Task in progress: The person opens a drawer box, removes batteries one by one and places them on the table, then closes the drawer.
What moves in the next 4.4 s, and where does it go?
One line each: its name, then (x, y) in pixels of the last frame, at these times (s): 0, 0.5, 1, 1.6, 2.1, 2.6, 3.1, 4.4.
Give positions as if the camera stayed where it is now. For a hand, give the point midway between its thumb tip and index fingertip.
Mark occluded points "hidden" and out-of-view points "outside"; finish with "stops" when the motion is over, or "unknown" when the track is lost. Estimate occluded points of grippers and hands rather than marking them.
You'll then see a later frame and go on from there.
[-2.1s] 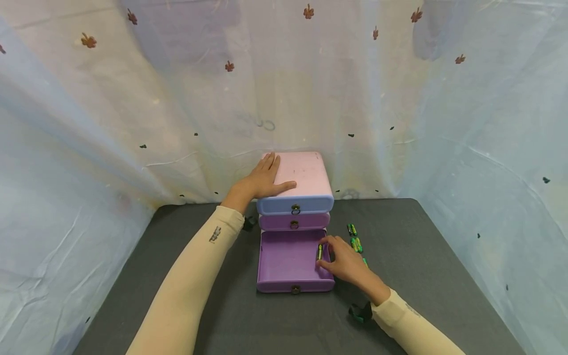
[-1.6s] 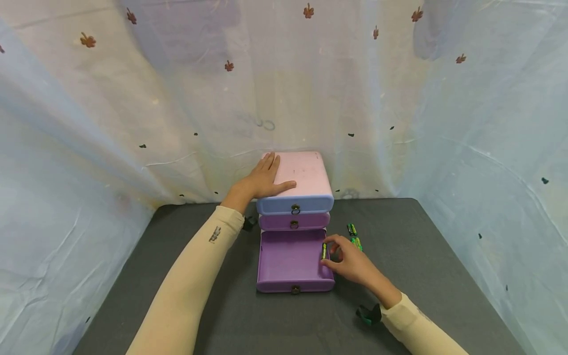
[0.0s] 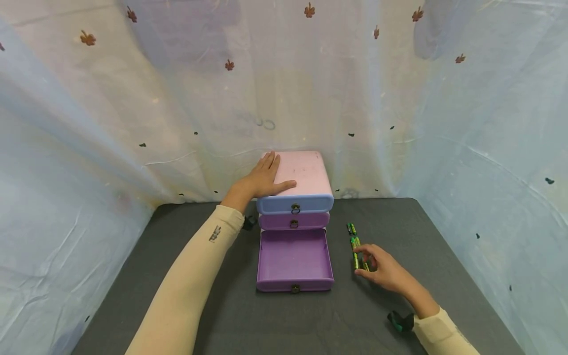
right hand: (352, 263) (355, 264) (357, 266) (356, 267) (355, 267) (356, 268) (356, 266) (339, 271)

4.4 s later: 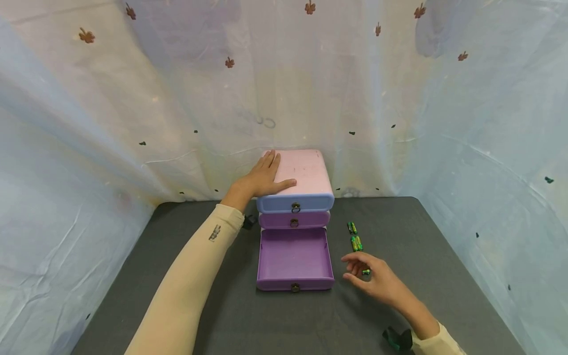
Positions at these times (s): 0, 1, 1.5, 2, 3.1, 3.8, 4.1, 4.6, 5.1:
right hand: (340, 271) (317, 297) (307, 301) (302, 302) (297, 302) (294, 302) (292, 301) stops

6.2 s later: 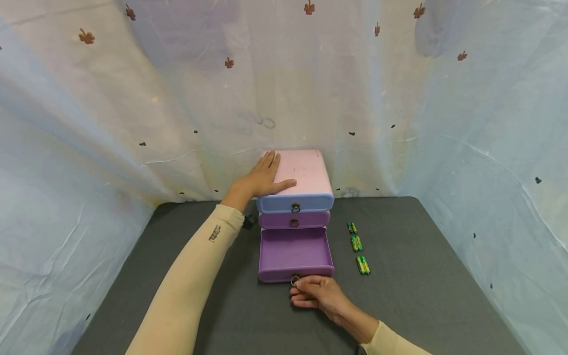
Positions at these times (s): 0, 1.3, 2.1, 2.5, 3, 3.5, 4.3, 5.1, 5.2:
purple drawer with ring pull: (296, 257) (294, 248) (294, 244) (294, 242) (294, 240) (294, 237) stops
right hand: (291, 288) (289, 268) (288, 257) (288, 254) (288, 250) (288, 246) stops

